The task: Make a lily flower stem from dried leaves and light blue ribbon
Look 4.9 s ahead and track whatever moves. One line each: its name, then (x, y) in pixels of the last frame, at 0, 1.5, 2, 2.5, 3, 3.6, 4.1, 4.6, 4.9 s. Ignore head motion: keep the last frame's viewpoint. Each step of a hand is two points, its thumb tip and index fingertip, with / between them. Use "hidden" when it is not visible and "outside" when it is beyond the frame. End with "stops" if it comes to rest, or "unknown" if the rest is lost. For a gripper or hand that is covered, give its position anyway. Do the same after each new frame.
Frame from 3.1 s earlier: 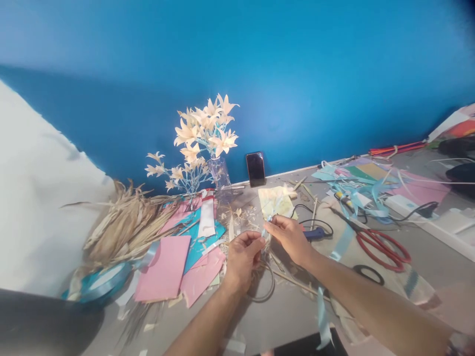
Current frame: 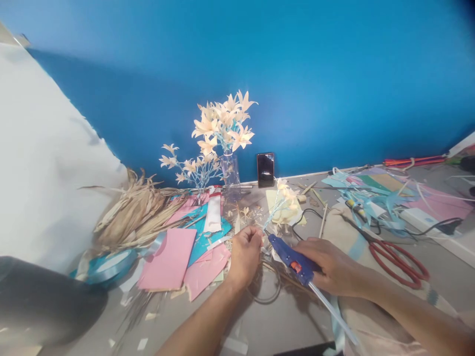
lily flower stem wrapped in light blue ribbon: (275, 210) (289, 206) (296, 208) (300, 212) (306, 202) (300, 213) (284, 209) (281, 205) (262, 198)
dark blue hot glue gun: (294, 261) hidden (306, 249) stops
left hand: (262, 234)/(261, 244) (274, 234)/(272, 244) (278, 237)/(277, 251) (281, 243)/(278, 259) (276, 238)/(280, 254) (290, 247)/(285, 258) (278, 237)/(274, 247) (272, 234)/(269, 243) (258, 227)/(257, 236)
right hand: (308, 268)/(289, 258) (283, 218)/(288, 230) (290, 220)/(289, 223) (292, 221)/(293, 227) (303, 210)/(305, 216) (296, 224)/(294, 227) (289, 221)/(285, 227) (284, 215)/(284, 227) (270, 218)/(268, 221)

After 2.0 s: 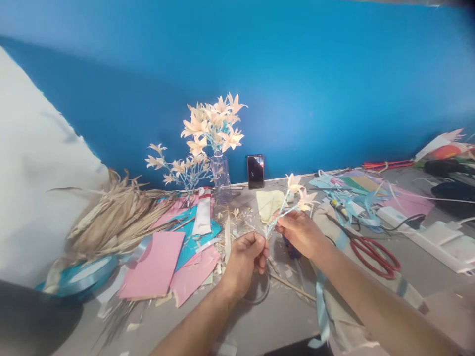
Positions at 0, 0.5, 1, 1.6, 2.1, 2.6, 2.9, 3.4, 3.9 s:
lily flower stem wrapped in light blue ribbon: (284, 208) (287, 212) (293, 202) (288, 213) (273, 209) (269, 205) (251, 198) (256, 202) (257, 202)
left hand: (266, 237)/(266, 250) (269, 242)/(266, 257) (264, 238)/(269, 253) (278, 246)/(273, 257) (266, 236)/(263, 246) (260, 234)/(258, 243) (247, 227)/(247, 236) (254, 229)/(253, 242) (257, 231)/(256, 241)
right hand: (278, 219)/(277, 222) (280, 220)/(280, 227) (290, 210)/(292, 215) (283, 222)/(281, 226) (277, 220)/(273, 227) (272, 215)/(272, 227) (259, 218)/(257, 222) (250, 224)/(260, 235) (256, 224)/(259, 229)

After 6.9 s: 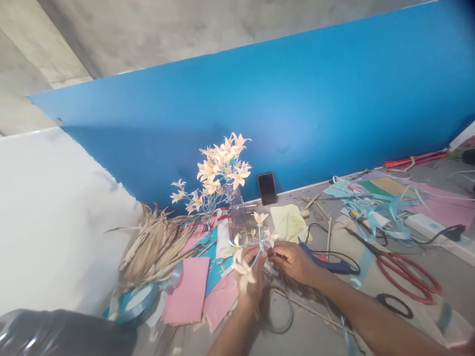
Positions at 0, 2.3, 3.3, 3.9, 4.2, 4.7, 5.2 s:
lily flower stem wrapped in light blue ribbon: (254, 252) (246, 240) (179, 221) (191, 214) (187, 216) (169, 215) (173, 212)
left hand: (265, 253)/(266, 255) (267, 249)/(269, 252) (199, 237)/(203, 244) (211, 228)/(211, 237) (208, 227)/(209, 237) (194, 232)/(199, 234) (196, 222)/(200, 227)
right hand: (268, 257)/(267, 261) (268, 257)/(267, 263) (274, 251)/(272, 258) (272, 251)/(280, 263) stops

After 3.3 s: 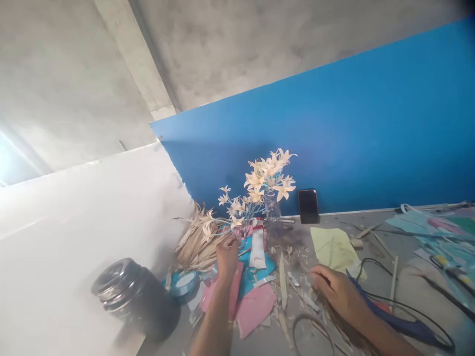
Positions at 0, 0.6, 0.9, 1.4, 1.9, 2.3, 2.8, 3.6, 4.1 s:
lily flower stem wrapped in light blue ribbon: (226, 220) (235, 216) (232, 217) (219, 213) (221, 211) (227, 211) (235, 211) (236, 207) (236, 207)
left hand: (240, 238)/(242, 246) (250, 232)/(249, 241) (247, 231)/(247, 241) (235, 233)/(238, 235) (237, 224)/(239, 229) (240, 225)/(242, 230) (243, 228)/(246, 229) (297, 276)/(302, 278) (318, 299)/(328, 306)
right hand: (315, 274)/(312, 282) (312, 273)/(322, 290) (311, 274)/(320, 292) (311, 274)/(320, 291) (310, 277)/(319, 293) (309, 282)/(316, 295) (308, 284)/(317, 299) (312, 272)/(322, 292) (312, 283)/(319, 296)

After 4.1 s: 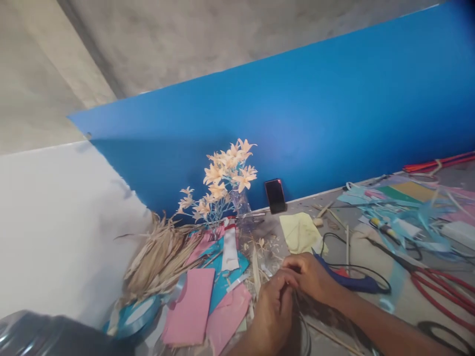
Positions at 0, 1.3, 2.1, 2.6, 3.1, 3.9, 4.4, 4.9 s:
dark blue hot glue gun: (341, 279) (341, 279) (341, 279) (341, 279) (341, 279) (341, 279) (337, 278) (344, 249)
left hand: (288, 288)/(298, 292) (279, 275)/(283, 273) (270, 262)/(271, 275) (282, 243)/(283, 245) unknown
right hand: (282, 273)/(290, 284) (284, 279)/(288, 295) (281, 283)/(281, 293) (278, 286)/(280, 287) (281, 287)/(280, 290) (322, 228)/(317, 239) (358, 291)/(351, 280) (361, 255)/(350, 250)

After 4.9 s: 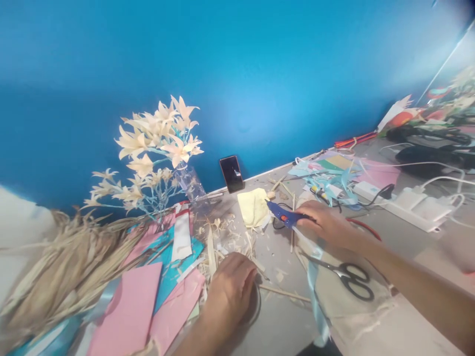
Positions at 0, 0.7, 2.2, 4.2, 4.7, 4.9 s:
black smartphone: (232, 173) (232, 173) (232, 173) (230, 170) (236, 198) (234, 200)
left hand: (252, 269)/(255, 280) (251, 269)/(254, 279) (281, 253)/(288, 255) unknown
right hand: (301, 219)/(294, 216) (294, 209)/(291, 212) (328, 191)/(326, 191) (241, 182)/(234, 175) (242, 208)/(245, 177) (232, 220)/(242, 178)

